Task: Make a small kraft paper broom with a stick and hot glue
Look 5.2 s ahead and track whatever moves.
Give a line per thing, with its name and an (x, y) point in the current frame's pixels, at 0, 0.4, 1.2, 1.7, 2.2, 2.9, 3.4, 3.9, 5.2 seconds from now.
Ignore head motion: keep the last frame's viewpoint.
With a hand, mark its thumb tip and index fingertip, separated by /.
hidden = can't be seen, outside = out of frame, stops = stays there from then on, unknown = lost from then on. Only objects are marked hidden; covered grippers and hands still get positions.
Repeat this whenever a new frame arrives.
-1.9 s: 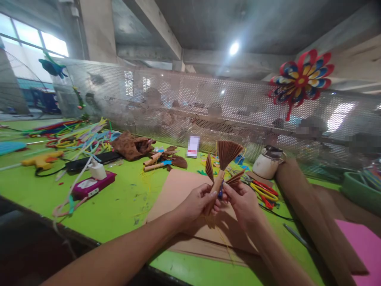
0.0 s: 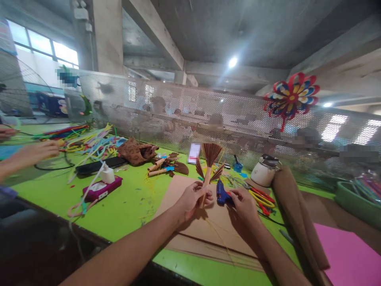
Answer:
kraft paper broom: (208, 173) (201, 172) (174, 172) (183, 172) (183, 174) (184, 178) (184, 178) (184, 179) (183, 176)
left hand: (210, 187)/(206, 189) (203, 183)/(202, 185) (178, 178)/(178, 181) (183, 176)/(182, 182) unknown
right hand: (232, 192)/(230, 193) (238, 190)/(236, 191) (236, 192)/(231, 192) (230, 194)/(226, 195) (229, 190)/(225, 190) (252, 177)/(250, 179) (239, 178)/(236, 180) (227, 193)/(224, 194) (248, 182)/(245, 184)

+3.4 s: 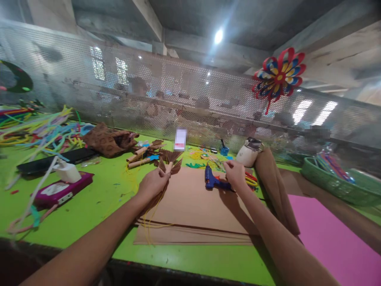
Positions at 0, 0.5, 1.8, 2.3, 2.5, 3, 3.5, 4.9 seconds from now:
left hand: (170, 174)/(164, 181) (169, 178)/(164, 182) (166, 167)/(158, 171) (165, 164)/(161, 166) (164, 163)/(161, 164) (212, 193)/(211, 196) (218, 233)/(214, 224) (179, 230)/(184, 210)
right hand: (226, 163)/(223, 166) (215, 179)/(212, 181) (235, 168)/(232, 169) (233, 166)/(230, 171) (231, 170)/(229, 175) (234, 175)/(232, 182) (231, 193)/(228, 196) (260, 237)/(252, 236)

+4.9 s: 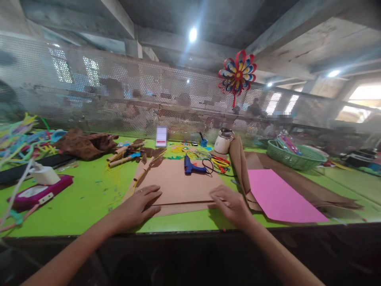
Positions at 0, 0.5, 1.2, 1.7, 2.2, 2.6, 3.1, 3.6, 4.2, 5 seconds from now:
pink paper sheet: (277, 195) (277, 195) (257, 162) (195, 177) (196, 197) (191, 200) (192, 200) (195, 201) (200, 204) (197, 214)
left hand: (158, 207)/(163, 194) (168, 204)/(164, 206) (195, 188)/(197, 186) (178, 167)/(186, 166) (175, 169)/(179, 168) (175, 169)/(177, 167) (175, 170)/(178, 168) (174, 169)/(176, 168) (180, 172)/(180, 169) unknown
right hand: (217, 197)/(212, 198) (252, 194)/(250, 188) (262, 179)/(262, 181) (188, 205)/(192, 215) (202, 157)/(202, 158) (201, 163)/(199, 164) (202, 166)/(200, 164) (204, 162)/(202, 165) (207, 163)/(210, 166) (200, 175)/(198, 164)

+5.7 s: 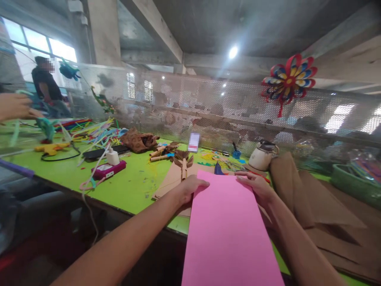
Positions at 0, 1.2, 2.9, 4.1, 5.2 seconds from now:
pink paper sheet: (228, 228) (227, 231) (228, 240) (229, 254) (228, 252)
left hand: (211, 186)/(212, 185) (212, 190)/(213, 183) (213, 197)/(215, 190) (210, 200)/(211, 195) (204, 198)/(203, 200)
right hand: (237, 179)/(235, 174) (235, 191)/(230, 181) unknown

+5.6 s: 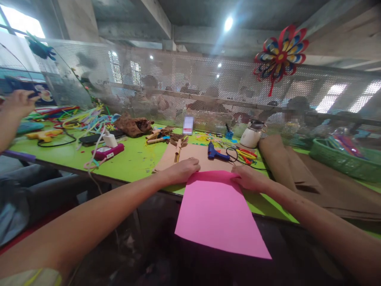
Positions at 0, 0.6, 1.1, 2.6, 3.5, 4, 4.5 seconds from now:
pink paper sheet: (217, 211) (218, 210) (214, 210) (212, 213) (210, 212) (246, 163) (214, 165)
left hand: (195, 172)/(195, 176) (193, 164)/(197, 164) (200, 172)/(201, 166) (201, 166)/(195, 167) (201, 165)/(197, 167) (194, 153)/(198, 150) (228, 180)/(233, 181)
right hand: (233, 178)/(235, 181) (235, 182)/(235, 186) (236, 185)/(229, 182) (206, 168)/(215, 175) (235, 184)/(241, 191) (237, 183)/(240, 187) (207, 182)/(205, 180)

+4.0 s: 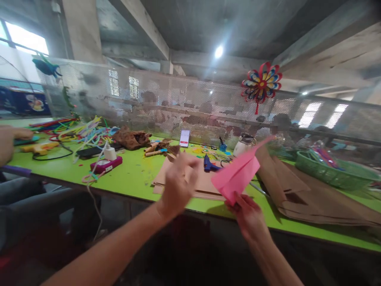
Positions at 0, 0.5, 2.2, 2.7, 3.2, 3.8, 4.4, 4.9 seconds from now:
pink paper sheet: (239, 173) (212, 175) (209, 173) stops
left hand: (196, 165)/(199, 162) (224, 190)/(229, 191) (207, 189)/(207, 191) (210, 191)/(213, 192) (212, 188)/(209, 190) unknown
right hand: (233, 192)/(236, 196) (205, 192)/(203, 190) (227, 186)/(225, 185) (228, 186)/(228, 180) (261, 184)/(259, 187) (245, 162)/(244, 164) (261, 182)/(258, 186) (238, 170)/(242, 170)

